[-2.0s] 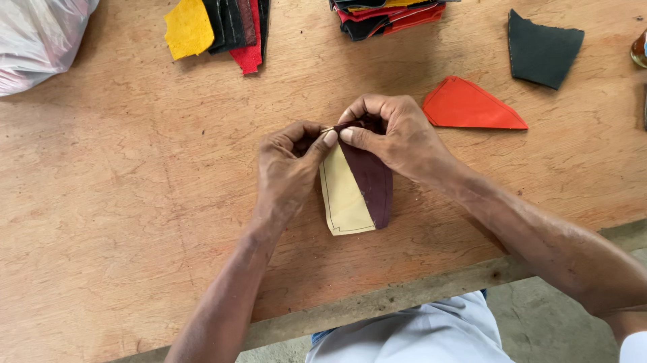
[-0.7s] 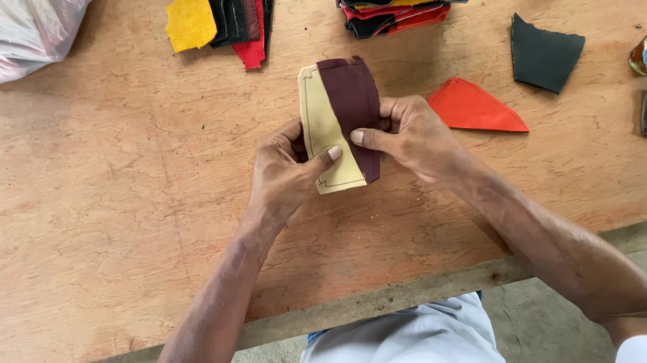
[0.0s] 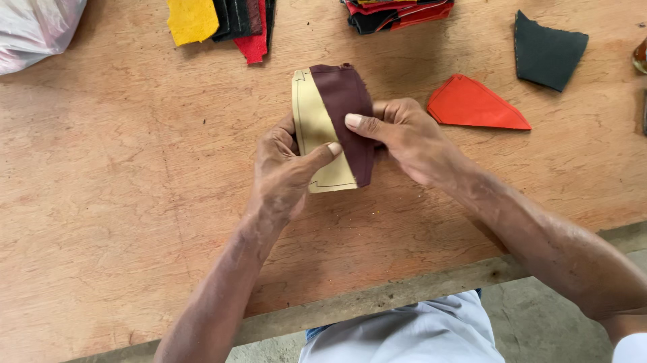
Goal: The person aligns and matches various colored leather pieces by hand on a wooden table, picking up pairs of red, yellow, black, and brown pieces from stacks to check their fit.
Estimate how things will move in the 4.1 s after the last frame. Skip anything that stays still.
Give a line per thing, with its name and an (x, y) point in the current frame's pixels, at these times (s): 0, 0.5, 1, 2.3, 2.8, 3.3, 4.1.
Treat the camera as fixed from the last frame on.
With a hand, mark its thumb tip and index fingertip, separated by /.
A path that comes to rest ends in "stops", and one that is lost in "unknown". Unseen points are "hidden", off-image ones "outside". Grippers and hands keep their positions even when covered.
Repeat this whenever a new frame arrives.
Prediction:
cream and maroon leather panel: (333, 126) (331, 124) (316, 116) hidden outside hidden hidden
red leather piece: (254, 44) (254, 44) (254, 44) (254, 44) (254, 44) (282, 53) (294, 139)
black triangular leather piece: (271, 22) (271, 22) (271, 22) (271, 22) (271, 22) (299, 37) (320, 146)
yellow leather piece: (192, 19) (192, 19) (192, 19) (192, 19) (192, 19) (181, 58) (201, 170)
black four-sided leather piece: (242, 17) (242, 17) (242, 17) (242, 17) (242, 17) (255, 70) (273, 142)
left hand: (336, 147)/(326, 116) (329, 137)/(321, 113) (335, 139)/(314, 109) (311, 142)/(320, 135) outside (284, 39)/(264, 1) (293, 137)/(260, 119)
right hand: (352, 125)/(339, 129) (347, 138)/(330, 120) (345, 151)/(340, 143) unknown

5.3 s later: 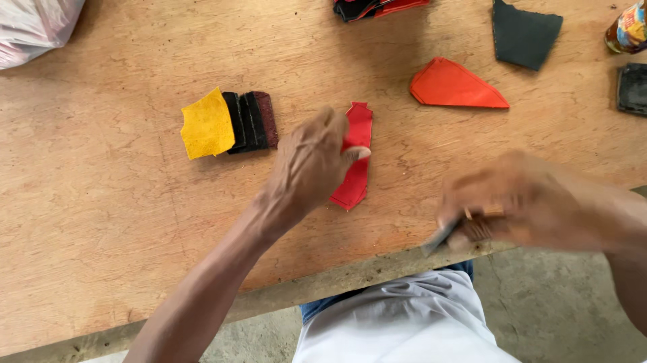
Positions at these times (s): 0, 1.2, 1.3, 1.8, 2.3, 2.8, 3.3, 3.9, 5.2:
red leather piece: (355, 161) (322, 144) (322, 144) (319, 145) (318, 145) (316, 146) (316, 144) (318, 146) (349, 85)
black triangular leather piece: (443, 234) (359, 139) (358, 140) (356, 141) (356, 142) (355, 142) (358, 142) (359, 144) (334, 139)
left hand: (358, 151)/(339, 141) (333, 129)/(341, 124) stops
right hand: (448, 235)/(429, 224) (361, 127)/(358, 116) (361, 128)/(358, 117) (358, 130)/(357, 117) (358, 130)/(357, 117) (356, 133)/(354, 119) (359, 128)/(354, 120) (358, 130)/(355, 120) (377, 110)/(374, 84)

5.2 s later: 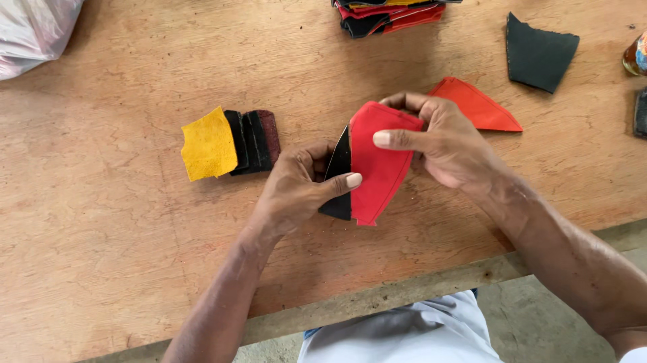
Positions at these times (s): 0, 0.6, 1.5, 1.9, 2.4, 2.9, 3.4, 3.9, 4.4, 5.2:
red leather piece: (381, 159) (382, 146) (376, 160) (372, 164) (377, 167) (374, 167) (373, 170) stops
black triangular leather piece: (339, 176) (335, 160) (336, 172) (335, 176) (336, 186) (333, 185) (334, 190) (333, 189) (333, 190) (332, 197)
left hand: (359, 184)/(356, 159) (354, 173)/(335, 137) (350, 163)/(341, 139) (351, 163)/(346, 141) (355, 165)/(349, 145) (350, 156)/(343, 137) (350, 157)/(347, 137) (351, 156)/(348, 137) (351, 157)/(348, 137) (350, 157)/(349, 143)
right hand: (383, 141)/(377, 109) (373, 147)/(374, 114) (376, 149)/(366, 122) (371, 153)/(364, 130) (370, 148)/(365, 129) (372, 140)/(364, 128) (370, 145)/(363, 131) (370, 144)/(364, 130) (371, 145)/(364, 132) (366, 151)/(361, 138)

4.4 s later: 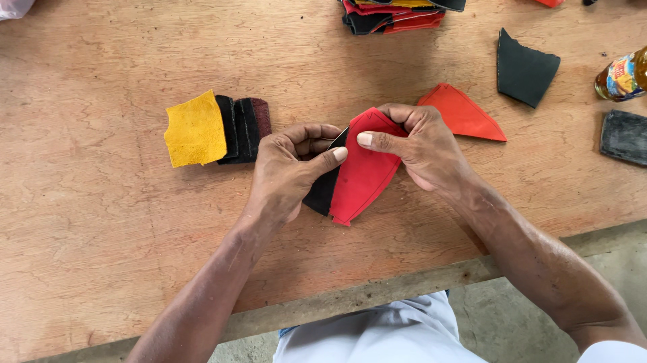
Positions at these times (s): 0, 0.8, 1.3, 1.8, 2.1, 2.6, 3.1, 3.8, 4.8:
red leather piece: (365, 165) (364, 170) (364, 184) (368, 177) (375, 162) (374, 150) (373, 118) (357, 87) hidden
black triangular leather piece: (322, 185) (321, 191) (329, 201) (336, 195) (333, 186) (337, 180) (334, 140) (319, 122) hidden
left hand: (344, 151)/(341, 131) (342, 151)/(342, 138) (339, 151)/(342, 149) (341, 147)/(345, 139) (333, 137)/(338, 126) (340, 149)/(340, 132) (343, 149)/(342, 134) (344, 147)/(338, 129) (326, 141)/(322, 114)
right hand: (364, 140)/(358, 127) (360, 147)/(355, 134) (351, 153)/(348, 142) (355, 140)/(355, 125) (368, 152)/(359, 131) (355, 146)/(360, 137) (351, 147)/(356, 135) (352, 155)/(346, 139) (516, 47)/(514, 31)

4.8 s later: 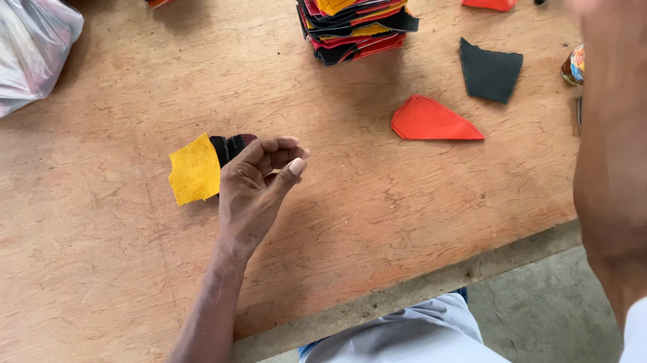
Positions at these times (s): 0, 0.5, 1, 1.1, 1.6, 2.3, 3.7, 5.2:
yellow leather piece: (194, 170) (194, 170) (198, 169) (198, 169) (195, 174) (194, 187) stops
maroon leather piece: (249, 139) (249, 139) (249, 139) (249, 139) (257, 182) (318, 209) (322, 222) (365, 189)
black four-sided leather piece: (235, 145) (235, 145) (235, 145) (235, 145) (241, 174) (297, 184) (293, 199) (310, 205)
left hand: (301, 166)/(295, 144) (179, 150)/(168, 127) (232, 180)/(206, 146) (233, 179)/(204, 150) (234, 173)/(199, 156) (263, 164)/(267, 153) (293, 190)/(302, 169) (320, 188)/(324, 173)

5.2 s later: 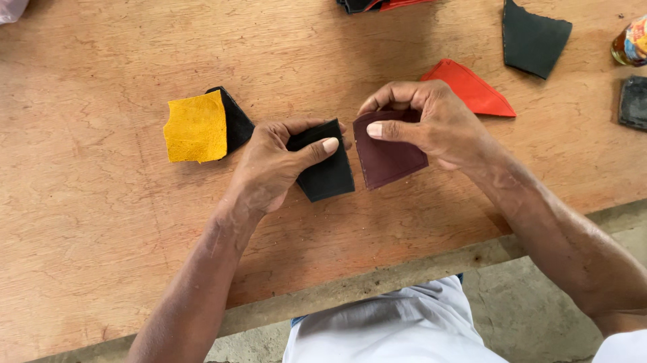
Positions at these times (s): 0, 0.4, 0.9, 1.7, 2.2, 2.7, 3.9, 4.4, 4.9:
maroon leather piece: (389, 151) (383, 154) (380, 155) (380, 157) (384, 162) (381, 157) (330, 98) (331, 165) (321, 167)
black four-sided leather piece: (322, 163) (324, 171) (325, 171) (324, 172) (327, 175) (324, 170) (355, 158) (389, 154) (373, 146)
left hand: (336, 145)/(340, 128) (337, 148)/(342, 135) (335, 147)/(342, 136) (336, 149)/(342, 137) (339, 152)/(345, 140) (336, 150)/(338, 132) (330, 143)/(323, 109) (332, 160)/(321, 136) (338, 150)/(331, 121)
right hand: (373, 132)/(366, 117) (362, 135)/(359, 119) (359, 137)/(357, 123) (358, 140)/(357, 126) (357, 142)/(357, 134) (362, 153)/(361, 127) (367, 152)/(365, 104) (374, 146)/(365, 129) (358, 150)/(358, 124)

